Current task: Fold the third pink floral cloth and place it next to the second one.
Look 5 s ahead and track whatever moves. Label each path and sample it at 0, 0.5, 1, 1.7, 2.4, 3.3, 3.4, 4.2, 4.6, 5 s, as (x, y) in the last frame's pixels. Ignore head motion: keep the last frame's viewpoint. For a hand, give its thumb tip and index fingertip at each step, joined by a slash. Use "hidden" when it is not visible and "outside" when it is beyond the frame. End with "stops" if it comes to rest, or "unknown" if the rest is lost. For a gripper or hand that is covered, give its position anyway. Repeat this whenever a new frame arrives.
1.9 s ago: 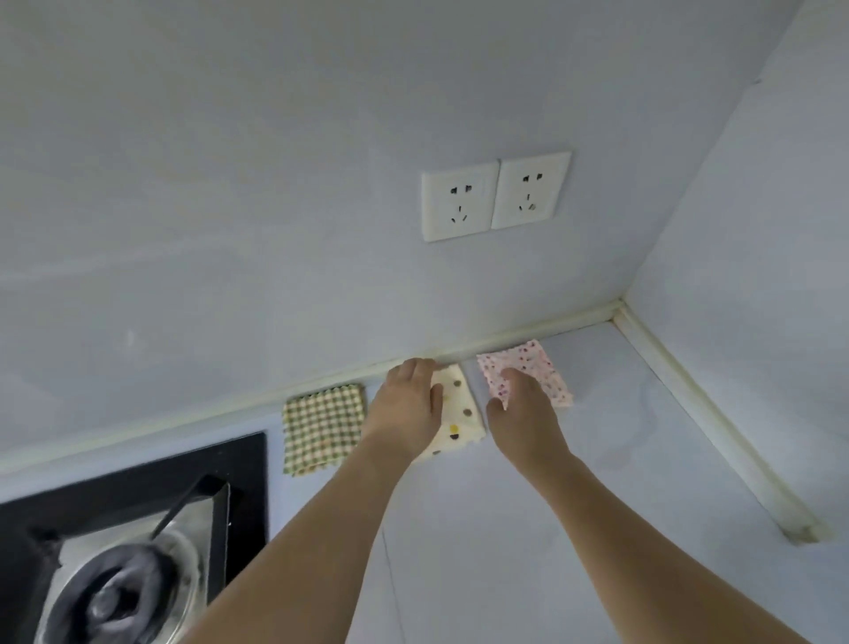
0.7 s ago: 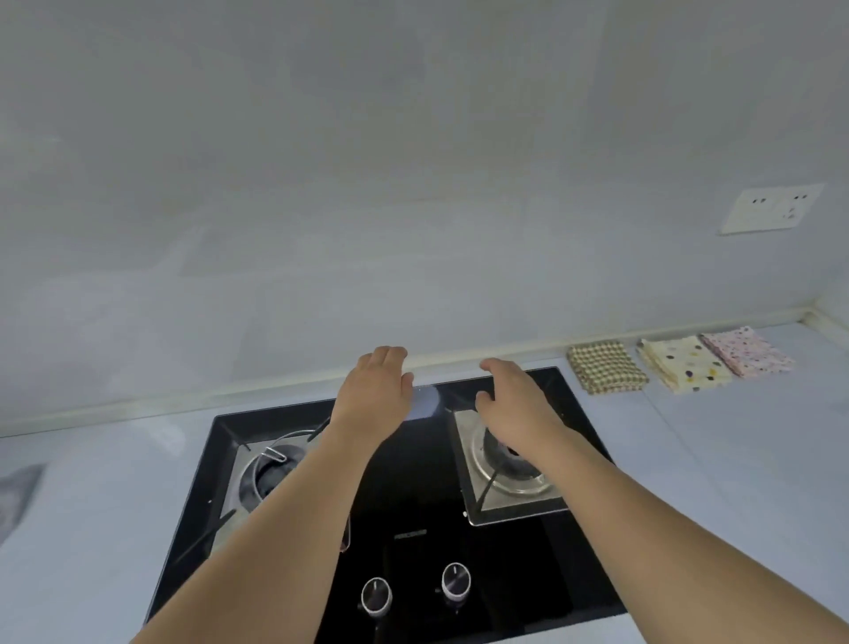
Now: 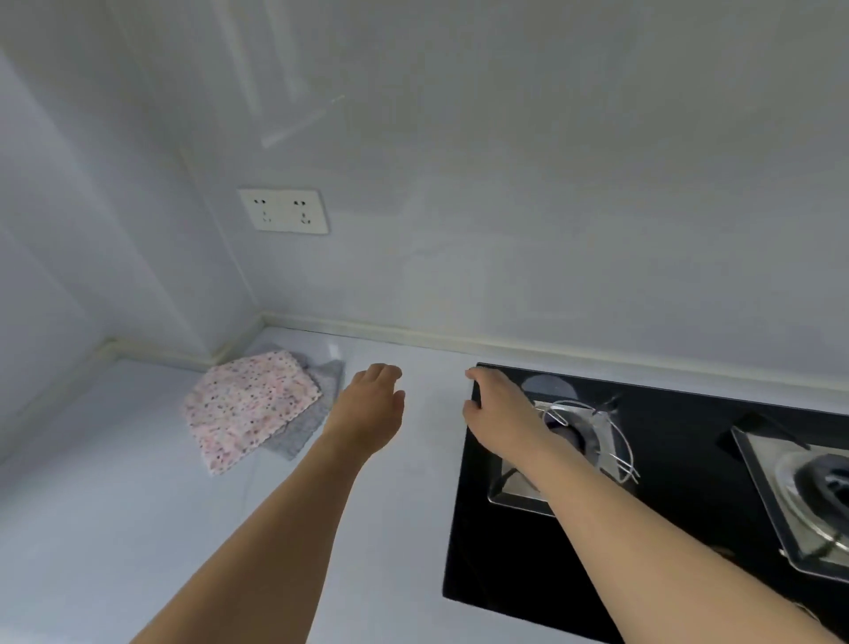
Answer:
pink floral cloth: (248, 405) (248, 405) (243, 401) (230, 401) (266, 574) (331, 559) (329, 569) (336, 562) (334, 587) outside
left hand: (396, 387)/(396, 367) (229, 431)/(246, 425) (263, 424)/(254, 432) (242, 414)/(248, 420) (226, 550)/(210, 549) (260, 543)/(270, 544) (263, 578)/(277, 572) (264, 576)/(268, 585) (280, 611)/(276, 602) outside
right hand: (469, 400)/(467, 368) (286, 411)/(279, 393) (299, 413)/(294, 404) (281, 388)/(280, 391) (301, 511)/(317, 537) (382, 527)/(370, 523) (385, 560)/(374, 556) (368, 589)/(375, 561) (375, 592)/(382, 586) outside

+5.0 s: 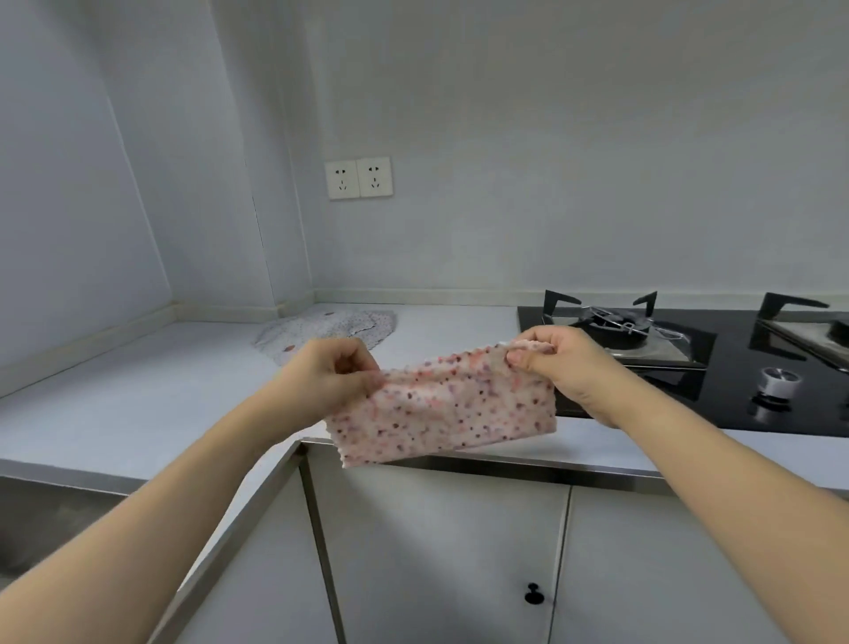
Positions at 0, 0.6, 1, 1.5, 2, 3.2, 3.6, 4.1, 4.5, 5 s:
pink floral cloth: (444, 406) (461, 390) (432, 394) (434, 393) (439, 391) (415, 404) (421, 416) (416, 396) (419, 401) (426, 392)
left hand: (383, 381)/(374, 383) (383, 363)/(371, 353) (369, 366)/(373, 367) (423, 369)/(424, 354) (436, 385)/(412, 363) (396, 463)/(390, 400) (379, 455)/(384, 454) (385, 375)/(368, 379) (395, 375)/(388, 384) (468, 417)/(469, 412)
right hand: (502, 356)/(504, 357) (535, 315)/(522, 337) (487, 340)/(490, 351) (451, 366)/(454, 355) (456, 377)/(452, 358) (448, 386)/(434, 385) (451, 457)/(454, 458) (441, 368)/(459, 386) (450, 371)/(449, 374) (454, 374)/(450, 373)

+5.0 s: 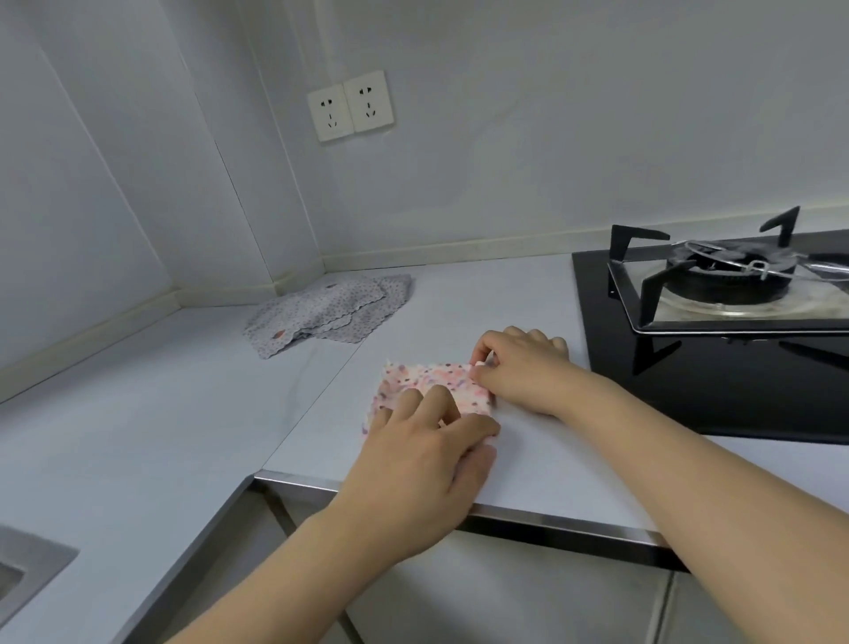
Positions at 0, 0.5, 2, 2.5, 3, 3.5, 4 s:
pink floral cloth: (431, 394) (433, 407) (471, 369) (600, 217) outside outside outside
left hand: (487, 443)/(493, 426) (395, 370)/(402, 366) (431, 307)/(431, 333) (530, 67)/(540, 102) outside outside outside
right hand: (475, 362)/(470, 360) (478, 359)/(506, 355) (508, 298)/(501, 315) (693, 26)/(684, 65) outside outside unknown

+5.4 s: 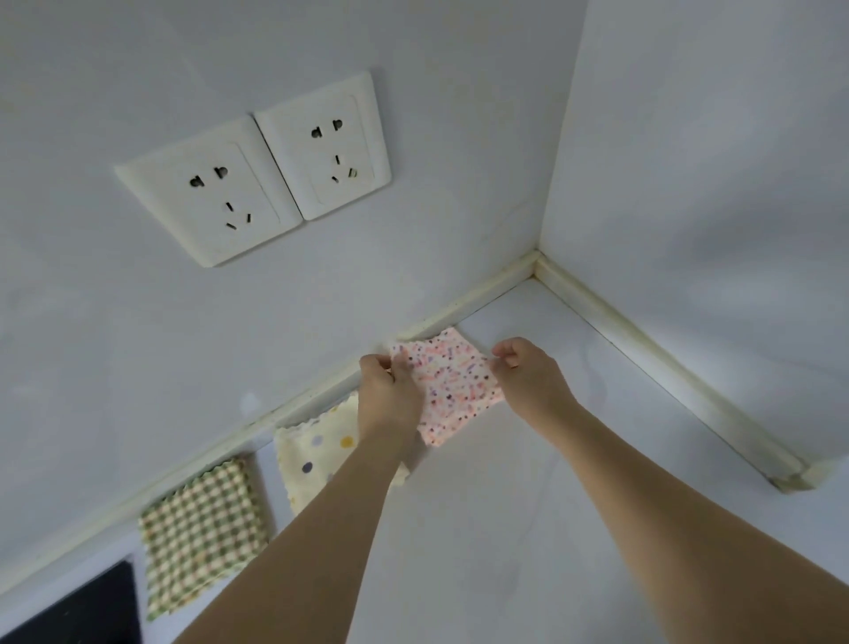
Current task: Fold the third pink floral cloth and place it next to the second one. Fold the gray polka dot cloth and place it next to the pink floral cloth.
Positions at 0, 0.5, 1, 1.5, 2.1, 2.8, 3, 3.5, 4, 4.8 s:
left hand: (394, 352)/(394, 366) (390, 388)/(389, 371) (260, 515)/(262, 472) outside outside unknown
right hand: (501, 358)/(492, 348) (481, 386)/(476, 358) (384, 510)/(385, 455) outside outside unknown

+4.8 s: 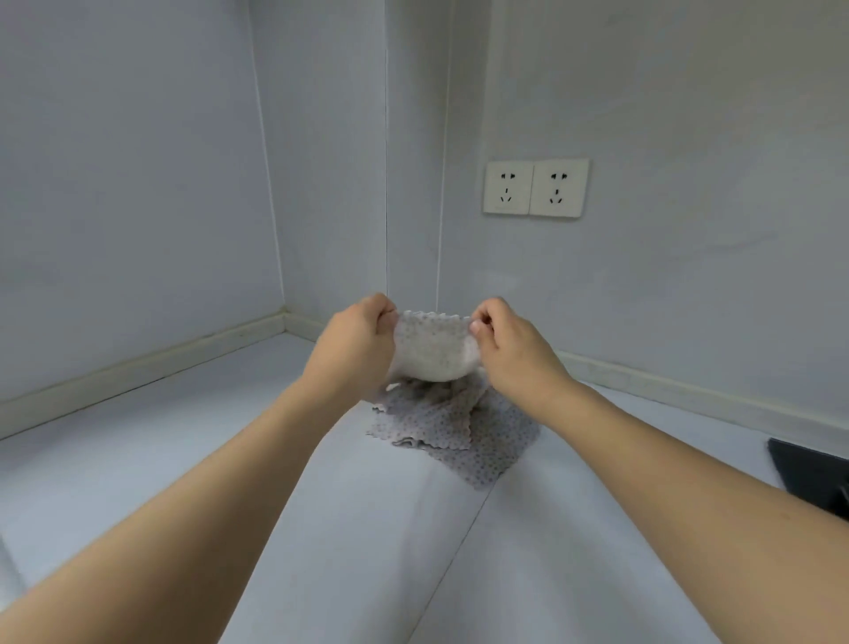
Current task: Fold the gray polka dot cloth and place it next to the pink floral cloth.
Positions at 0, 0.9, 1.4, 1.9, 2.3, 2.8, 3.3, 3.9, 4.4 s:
gray polka dot cloth: (432, 348) (579, 601) (556, 630) outside outside outside outside outside outside
left hand: (383, 310)/(394, 322) (466, 399)/(479, 421) (448, 588)/(468, 584) outside outside outside outside outside (512, 562)/(512, 527)
right hand: (473, 317)/(473, 326) outside/(775, 424) (749, 621)/(692, 606) outside outside outside outside outside (719, 576)/(703, 540)

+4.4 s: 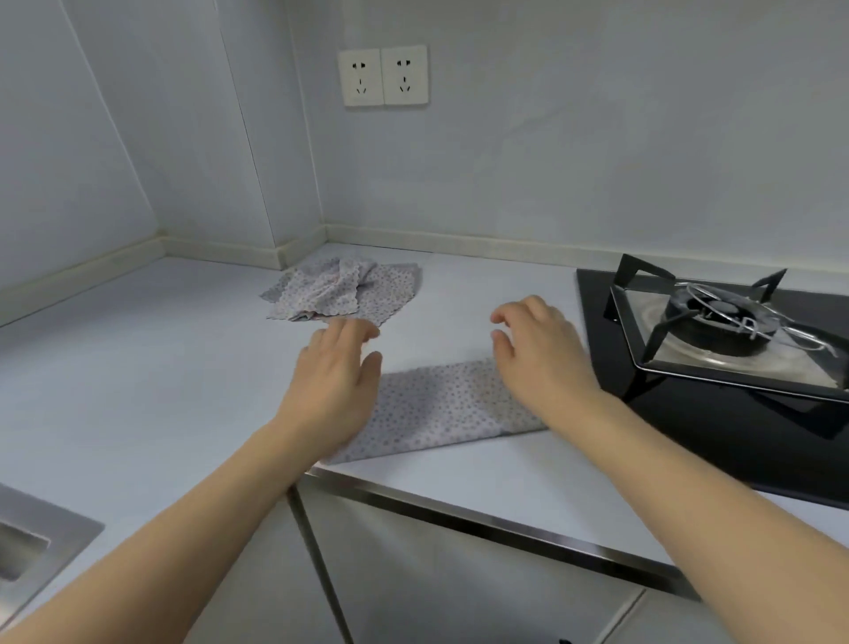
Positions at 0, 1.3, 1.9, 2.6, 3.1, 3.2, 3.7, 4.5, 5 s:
gray polka dot cloth: (435, 409) (417, 398) (406, 480) (471, 439) (464, 436) (469, 439) (480, 430) (467, 441) (474, 454)
left hand: (372, 349)/(373, 333) (343, 391)/(385, 373) (344, 462)/(357, 446) (426, 397)/(424, 410) (415, 394)/(409, 384) (433, 400)/(421, 380) (451, 480)/(452, 446) (438, 413)/(411, 395) (486, 373)/(466, 393)
right hand: (498, 327)/(495, 314) (349, 486)/(388, 421) (429, 476)/(461, 516) (521, 412)/(519, 408) (517, 412)/(527, 410) (519, 414)/(527, 411) (522, 419)/(528, 413) (522, 425)/(540, 424) (520, 414)/(526, 390)

